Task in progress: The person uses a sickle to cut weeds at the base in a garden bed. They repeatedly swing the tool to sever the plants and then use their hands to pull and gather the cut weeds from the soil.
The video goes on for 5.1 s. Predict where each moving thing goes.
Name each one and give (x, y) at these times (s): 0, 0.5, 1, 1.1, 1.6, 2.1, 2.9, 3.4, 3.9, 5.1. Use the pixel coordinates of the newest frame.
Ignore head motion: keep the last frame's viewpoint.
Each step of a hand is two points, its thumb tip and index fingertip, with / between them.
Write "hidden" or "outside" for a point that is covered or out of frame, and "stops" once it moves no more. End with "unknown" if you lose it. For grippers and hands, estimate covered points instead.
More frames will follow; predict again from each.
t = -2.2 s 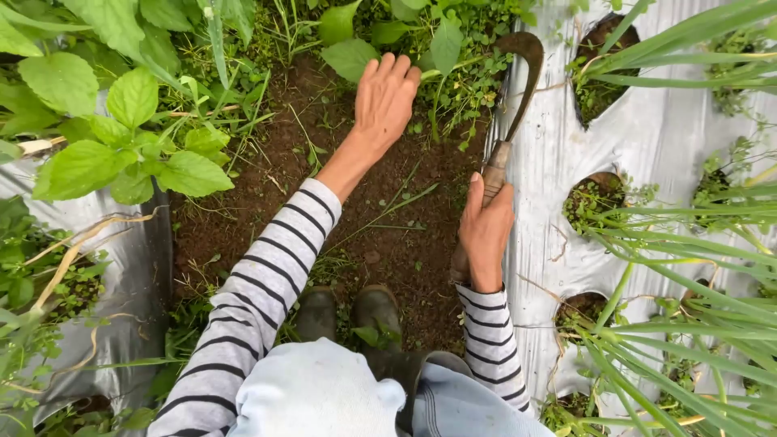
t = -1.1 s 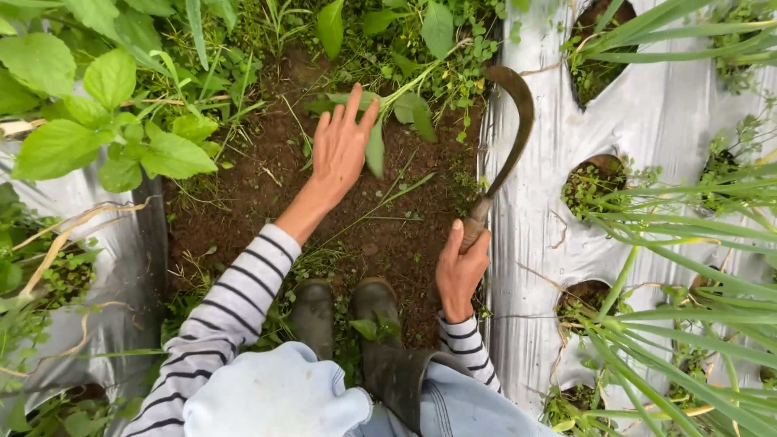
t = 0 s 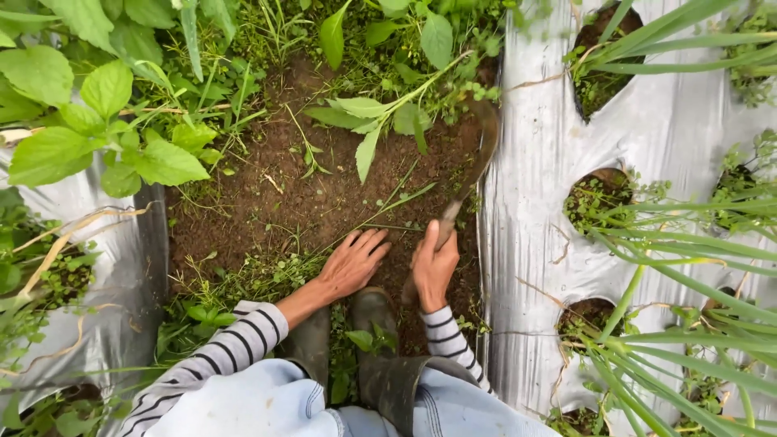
sickle with wooden handle: (463, 194) (476, 171) (478, 171) (460, 182) (442, 207) (465, 208) (440, 176) (454, 153) (444, 168) (450, 203)
left hand: (378, 262)/(387, 248) (378, 256)/(386, 232) stops
right hand: (436, 224)/(424, 236) (447, 199)/(433, 209) (446, 197)/(432, 207) (431, 208)/(419, 220) (420, 238)/(409, 251) (433, 231)/(426, 242) (412, 207)/(408, 222) (421, 182)/(417, 191) (419, 198)/(412, 210) (424, 233)/(423, 242)

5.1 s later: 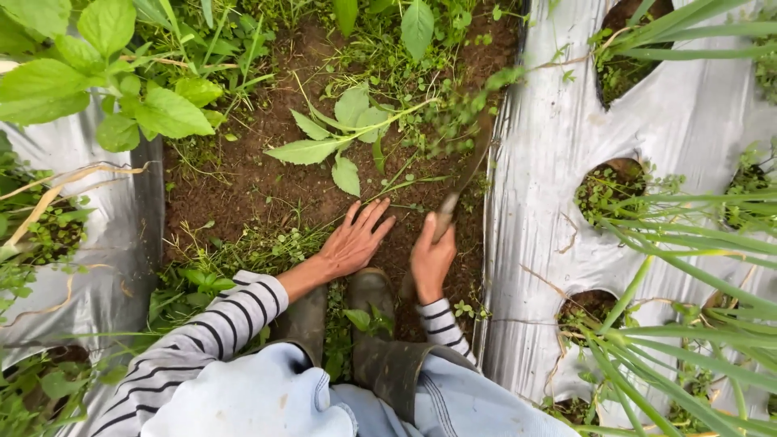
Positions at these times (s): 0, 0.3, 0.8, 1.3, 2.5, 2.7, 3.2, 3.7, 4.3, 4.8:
sickle with wooden handle: (459, 188) (487, 172) (455, 191) (463, 211) (466, 216) (480, 200) (448, 176) (450, 173) (472, 111) (475, 90)
long-stemmed weed with pale broad leaves: (346, 136) (346, 136) (346, 136) (346, 136) (346, 136) (347, 136) (316, 144) (315, 148) (317, 148) (324, 148)
left hand: (380, 237)/(394, 218) (379, 237)/(393, 218) (377, 238)/(393, 218) (378, 236)/(395, 217) (438, 148)/(464, 111) (427, 128)/(445, 115) (386, 114)/(388, 111) (361, 144)/(376, 139) (357, 158)/(380, 150) (368, 191)/(396, 170)
right hand: (430, 216)/(428, 226) (450, 198)/(449, 206) (425, 222)/(424, 230) (430, 232)/(434, 238) (438, 245)/(438, 256) (451, 227)/(447, 238) (426, 203)/(412, 215) (430, 198)/(416, 208) (448, 141)/(434, 147) (449, 119)/(437, 133)

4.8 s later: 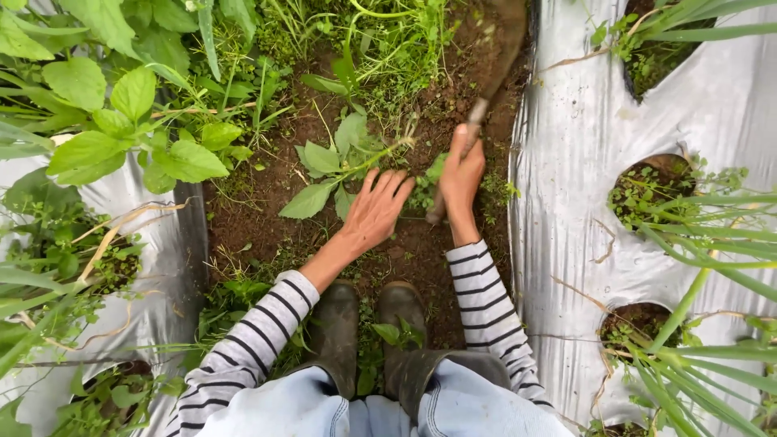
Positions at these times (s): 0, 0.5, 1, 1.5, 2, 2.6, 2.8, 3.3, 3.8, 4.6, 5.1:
sickle with wooden handle: (484, 97) (475, 113) (458, 153) (446, 158) (446, 121) (472, 163) (454, 205) (471, 208) (433, 195) (438, 167) (440, 140)
long-stemmed weed with pale broad leaves: (340, 170) (334, 168) (334, 168) (332, 171) (332, 172) (300, 188) stops
bunch of thin grassy weeds: (398, 67) (398, 67) (398, 67) (398, 67) (398, 67) (358, 107) (355, 108) (365, 123) (365, 97) (357, 108) (357, 108)
left hand: (386, 207)/(411, 184) (388, 204)/(397, 198) (382, 214)/(381, 146) (389, 227)/(391, 167) (371, 190)/(396, 158) (382, 139)/(399, 122) (380, 133)/(391, 127) (380, 166)/(398, 139) (391, 133)/(413, 118) (357, 180)/(381, 132) (378, 224)/(386, 191)
right hand: (459, 130)/(450, 144) (455, 147)/(443, 161) (440, 181)/(426, 197) (433, 185)/(420, 202) (437, 156)/(423, 175) (451, 211)/(439, 221) (434, 247)/(423, 262) (444, 247)/(438, 261) (422, 240)/(412, 257) (428, 210)/(417, 229) (428, 181)/(420, 195)

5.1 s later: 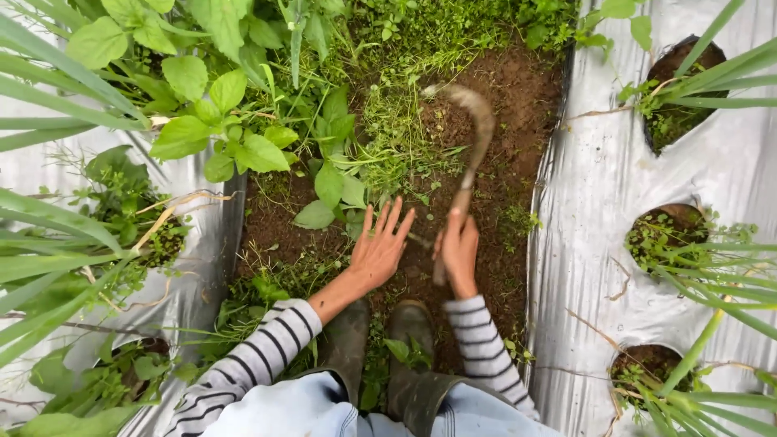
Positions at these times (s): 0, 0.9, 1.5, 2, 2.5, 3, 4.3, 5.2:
sickle with wooden handle: (470, 171) (491, 133) (455, 126) (452, 140) (448, 138) (470, 139) (456, 126) (436, 134)
left hand: (402, 243)/(413, 212) (401, 257)/(405, 229) (395, 260)/(402, 234) (395, 261)/(404, 247) (394, 261)/(401, 248) (393, 262)/(402, 248) (392, 261)/(402, 249) (372, 246)/(393, 205)
right hand: (455, 207)/(444, 220) (462, 167)/(455, 179) (436, 162)/(428, 181) (437, 178)/(429, 196) (437, 176)/(427, 194) (455, 175)/(442, 195) (444, 160)/(432, 177) (430, 164)/(415, 181)

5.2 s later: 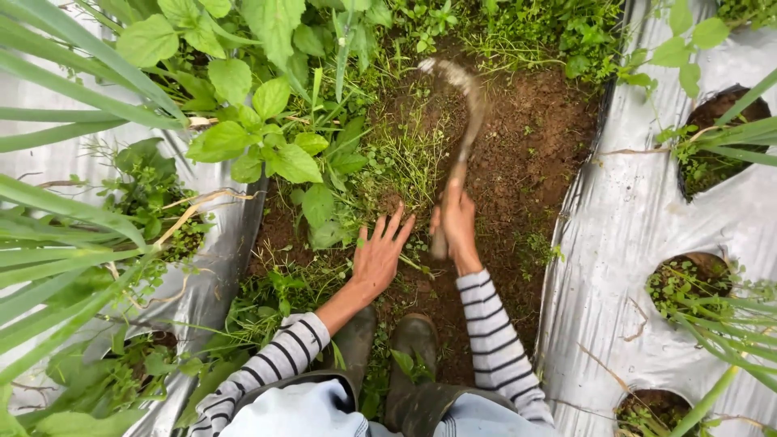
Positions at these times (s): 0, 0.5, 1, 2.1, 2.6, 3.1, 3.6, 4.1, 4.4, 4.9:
sickle with wooden handle: (464, 153) (459, 158) (460, 132) (431, 183) (423, 179) (428, 178) (445, 179) (443, 157) (428, 173) (454, 147)
weed sprig with dark green leaves: (330, 182) (330, 182) (330, 182) (330, 182) (330, 182) (330, 182) (325, 232) stops
bunch of thin grassy weeds: (401, 170) (401, 170) (401, 170) (401, 170) (401, 170) (401, 170) (378, 188) (377, 170) stops
left hand: (385, 256)/(412, 218) (394, 259)/(409, 217) (403, 271)/(406, 220) (412, 271)/(408, 233) (408, 269)/(405, 233) (396, 235)/(398, 186) (384, 264)/(374, 233) (384, 274)/(374, 234) stops
right hand: (454, 182)/(436, 197) (451, 200)/(436, 218) (449, 163)/(430, 187) (432, 230)/(425, 254) (427, 214)/(418, 245) (427, 203)/(412, 223) (446, 210)/(430, 231) (434, 188)/(423, 212) (428, 206)/(421, 230) (443, 176)/(428, 197)

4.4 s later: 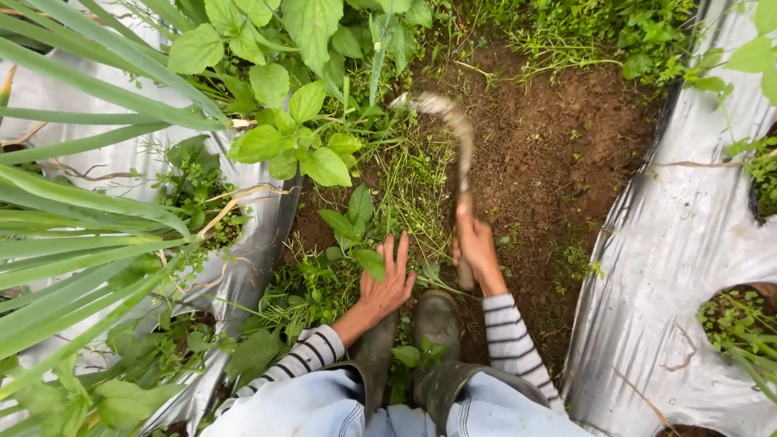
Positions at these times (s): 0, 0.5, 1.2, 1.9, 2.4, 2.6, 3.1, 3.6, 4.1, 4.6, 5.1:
sickle with wooden handle: (464, 176) (493, 151) (452, 169) (473, 117) (450, 117) (456, 140) (466, 153) (467, 154) (468, 140) (421, 194) (467, 199)
weed sprig with dark green leaves: (356, 228) (359, 230) (357, 231) (356, 229) (344, 221) (338, 219) (338, 226) (339, 222) (339, 226) (336, 222) (312, 222)
left hand: (412, 273)/(405, 232) (413, 277)/(407, 236) (414, 277)/(408, 235) (411, 276)/(406, 235) (404, 247)/(401, 207) (403, 243)/(398, 204) (400, 245)/(397, 205) (398, 243)/(398, 204) (396, 242)/(398, 203) (394, 241)/(397, 194) (381, 168)/(379, 141)
right hand: (461, 210)/(452, 233) (479, 180)/(462, 201) (447, 206)/(441, 230) (460, 151)/(449, 173) (446, 142)/(435, 172) (452, 173)/(443, 198) (459, 184)/(449, 214) (459, 186)/(446, 212) (457, 175)/(446, 197) (429, 229)/(429, 258) (457, 234)/(447, 248)

